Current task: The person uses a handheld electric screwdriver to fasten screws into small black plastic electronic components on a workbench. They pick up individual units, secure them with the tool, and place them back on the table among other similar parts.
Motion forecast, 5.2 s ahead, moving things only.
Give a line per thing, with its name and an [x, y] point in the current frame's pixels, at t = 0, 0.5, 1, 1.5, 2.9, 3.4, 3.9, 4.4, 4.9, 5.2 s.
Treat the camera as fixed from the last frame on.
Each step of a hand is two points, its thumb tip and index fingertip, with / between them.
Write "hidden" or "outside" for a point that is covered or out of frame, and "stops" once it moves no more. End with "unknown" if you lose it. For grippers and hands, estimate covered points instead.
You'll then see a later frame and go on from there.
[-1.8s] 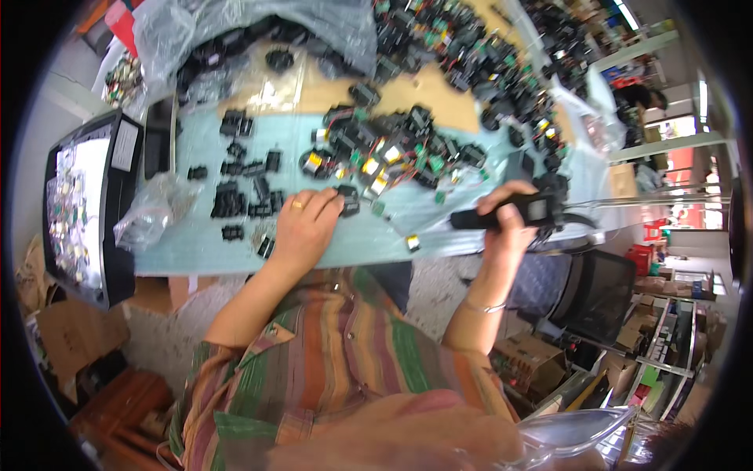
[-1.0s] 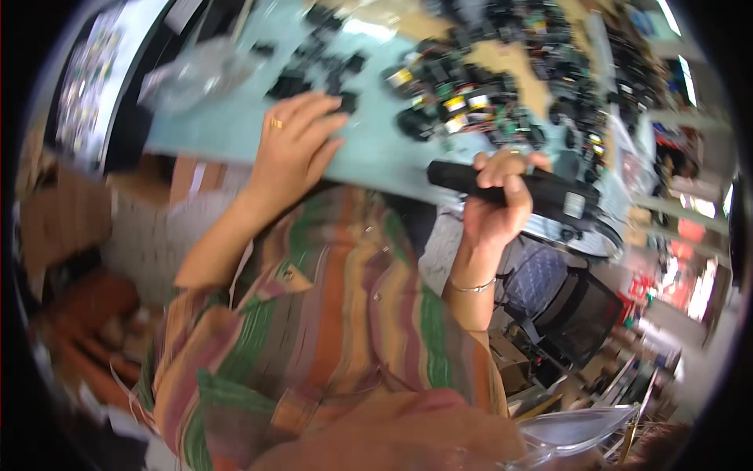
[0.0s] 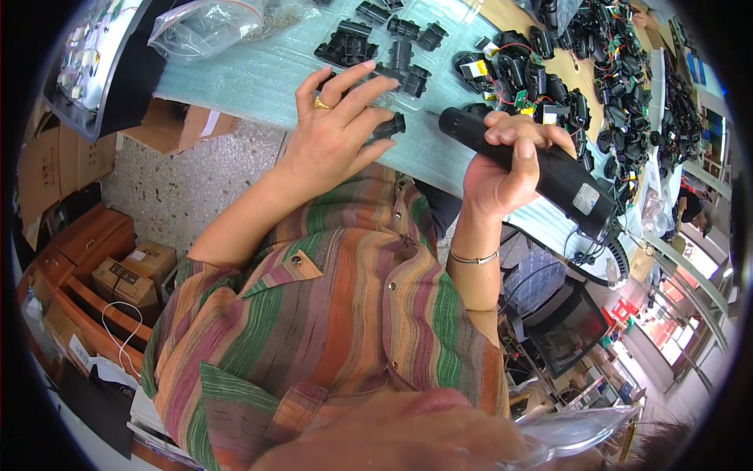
black electric screwdriver: [535, 168] [590, 223] [574, 200] [575, 198] [599, 234] [602, 203] [596, 189] [594, 183] [587, 173] [580, 176]
black plastic unit with wired battery: [476, 113] [476, 113] [476, 113] [476, 113] [476, 113] [473, 134] [465, 141] stops
left hand: [383, 143]/[383, 119] [428, 139]/[441, 113] [429, 126]/[438, 120] [440, 131]/[457, 123] [448, 148]/[472, 123] [453, 149]/[483, 130] [445, 161]/[470, 145] [443, 161]/[470, 148] [443, 167]/[462, 154] [448, 168]/[466, 153]
right hand: [525, 141]/[557, 127] [574, 195]/[601, 178] [551, 169]/[577, 156] [556, 176]/[572, 159] [578, 202]/[603, 190] [597, 179]/[617, 167] [581, 161]/[604, 150] [579, 155]/[601, 146] [558, 136]/[584, 137] [562, 144]/[594, 138]

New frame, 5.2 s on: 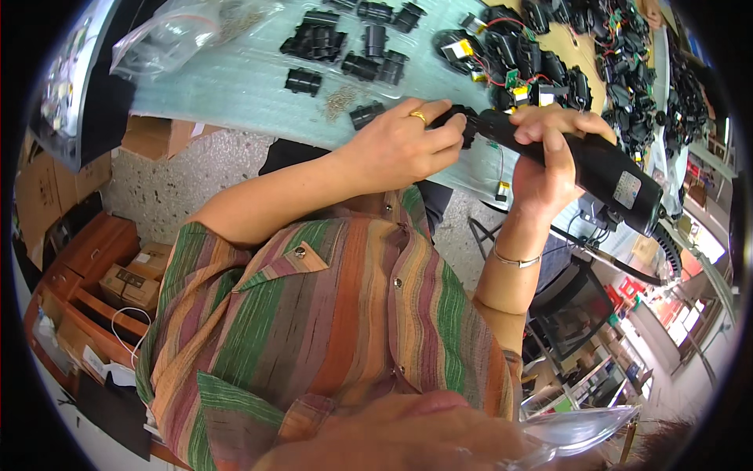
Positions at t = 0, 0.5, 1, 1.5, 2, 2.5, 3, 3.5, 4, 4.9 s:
black electric screwdriver: [574, 160] [541, 157] [508, 148] [494, 144] [533, 169] [553, 186] [581, 186] [589, 195] [590, 197] [570, 180]
left hand: [435, 154]/[453, 138] [359, 128]/[365, 109] [340, 19]/outside [355, 118]/[347, 85] [388, 117]/[385, 107] [404, 119]/[410, 110] [442, 131]/[447, 124] [448, 132]/[458, 121] [454, 134]/[465, 125] [430, 119]/[456, 121]
right hand: [553, 125]/[589, 117] [548, 147]/[591, 115] [491, 125]/[529, 97] [464, 123]/[512, 95] [542, 162]/[578, 132] [565, 183]/[600, 155] [598, 185]/[625, 154] [602, 196]/[630, 167] [603, 200]/[635, 169] [560, 162]/[591, 141]

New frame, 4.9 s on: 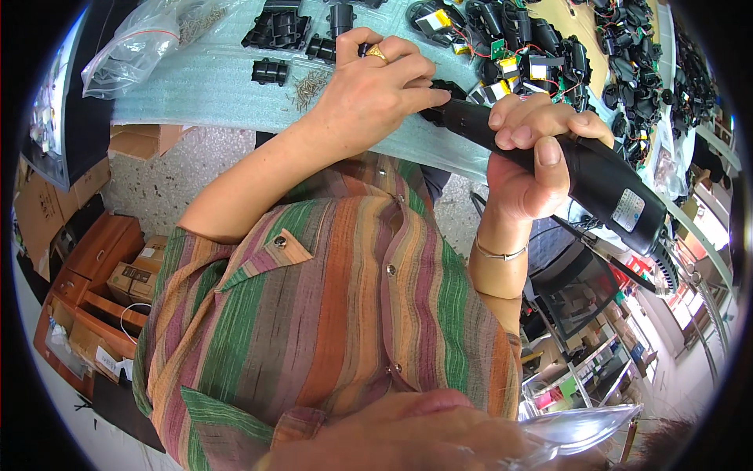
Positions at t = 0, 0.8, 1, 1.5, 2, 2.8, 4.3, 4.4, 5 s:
black electric screwdriver: [562, 165] [551, 170] [568, 189] [613, 220] [635, 237] [649, 248] [631, 231] [632, 232] [597, 199]
black plastic unit with wired battery: hidden hidden hidden hidden hidden [554, 38] [518, 18] [518, 18] [427, 116]
left hand: [410, 97]/[439, 97] [422, 99]/[439, 94] [416, 98]/[441, 97] [421, 147]/[440, 143] unknown
right hand: [550, 144]/[588, 120] [521, 130]/[568, 124] [554, 170]/[596, 152] [612, 203]/[629, 191] [633, 229]/[642, 216] [653, 278]/[684, 261] [635, 245]/[661, 221] [636, 249]/[662, 224] [593, 198]/[630, 171]

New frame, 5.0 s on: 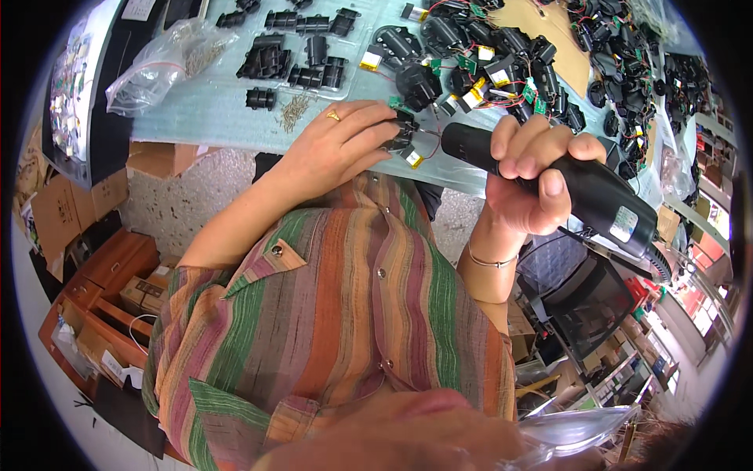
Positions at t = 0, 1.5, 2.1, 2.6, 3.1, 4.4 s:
black electric screwdriver: [558, 180] [485, 128] [394, 113] [399, 113] [445, 131] [488, 164]
black plastic unit with wired battery: [398, 130] [389, 127] [370, 134] [370, 134] [370, 134] [385, 128]
left hand: [381, 154]/[388, 133] [372, 157]/[386, 142] [323, 158]/[324, 150] [313, 118]/[306, 102] [336, 114]/[332, 107] [376, 153]/[384, 127]
right hand: [554, 179]/[591, 144] [428, 108]/[474, 88] [348, 101]/[403, 57] [384, 104]/[426, 53] [441, 132]/[488, 75] [475, 155]/[516, 112]

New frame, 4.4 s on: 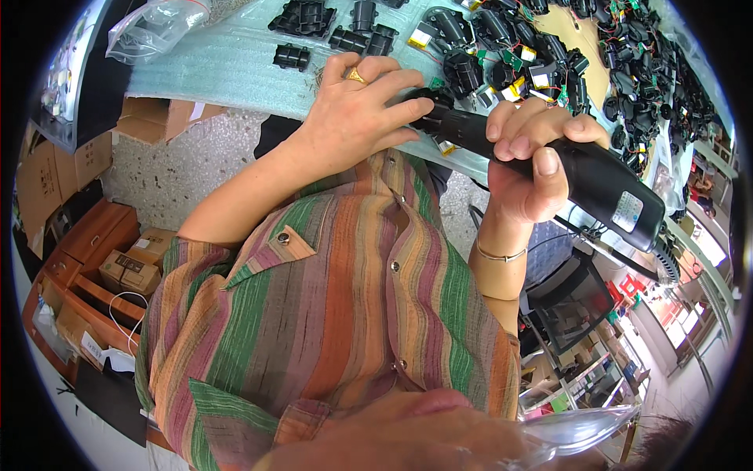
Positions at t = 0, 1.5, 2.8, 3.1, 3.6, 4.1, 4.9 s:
black electric screwdriver: [555, 167] [619, 231] [627, 234] [604, 269] [520, 130] [421, 100] [488, 138]
black plastic unit with wired battery: [426, 110] [456, 129] hidden hidden hidden hidden hidden
black plastic unit with wired battery: hidden hidden [445, 78] [445, 78] [403, 117] [392, 116] [392, 116]
left hand: [407, 133]/[424, 108] [418, 138]/[444, 106] outside outside [370, 151]/[386, 123] [306, 110]/[298, 95] [345, 101]/[334, 84]
right hand: [548, 158]/[584, 126] [640, 243]/[663, 228] [632, 224]/[650, 216] [614, 277]/[643, 260] [504, 115]/[561, 67] [359, 83]/[430, 34] [475, 122]/[533, 83]

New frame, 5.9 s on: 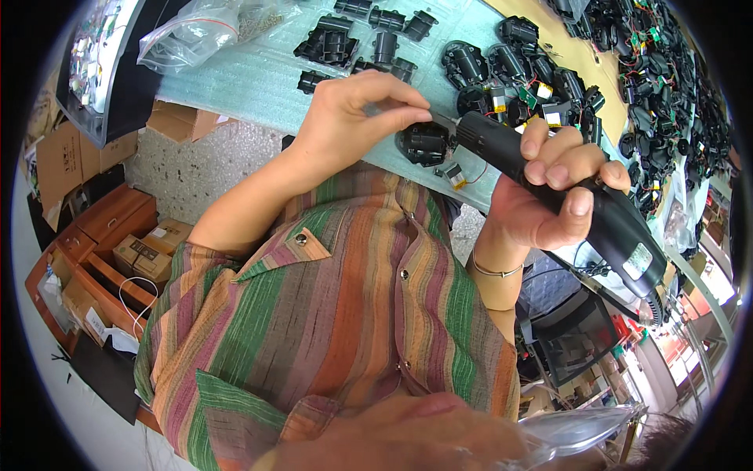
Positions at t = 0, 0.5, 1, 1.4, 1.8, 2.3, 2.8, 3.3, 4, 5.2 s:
black electric screwdriver: [568, 194] [578, 208] [577, 203] [570, 187] [557, 174] [550, 168] [533, 165] [489, 146] [503, 153] [553, 180]
left hand: [415, 115]/[417, 108] [424, 113]/[431, 103] [428, 121]/[435, 107] [417, 166]/[425, 142] [412, 160]/[425, 143] [411, 160]/[427, 144] [415, 162]/[429, 144] [397, 160]/[405, 143] [383, 116]/[380, 102] [398, 109]/[397, 103]
right hand: [586, 204]/[627, 170] [598, 235]/[645, 194] [589, 228]/[630, 185] [551, 173]/[594, 134] [525, 153]/[570, 120] [516, 151]/[562, 123] [475, 129]/[527, 116] [459, 130]/[515, 99] [503, 149]/[544, 110] [566, 184]/[613, 150]

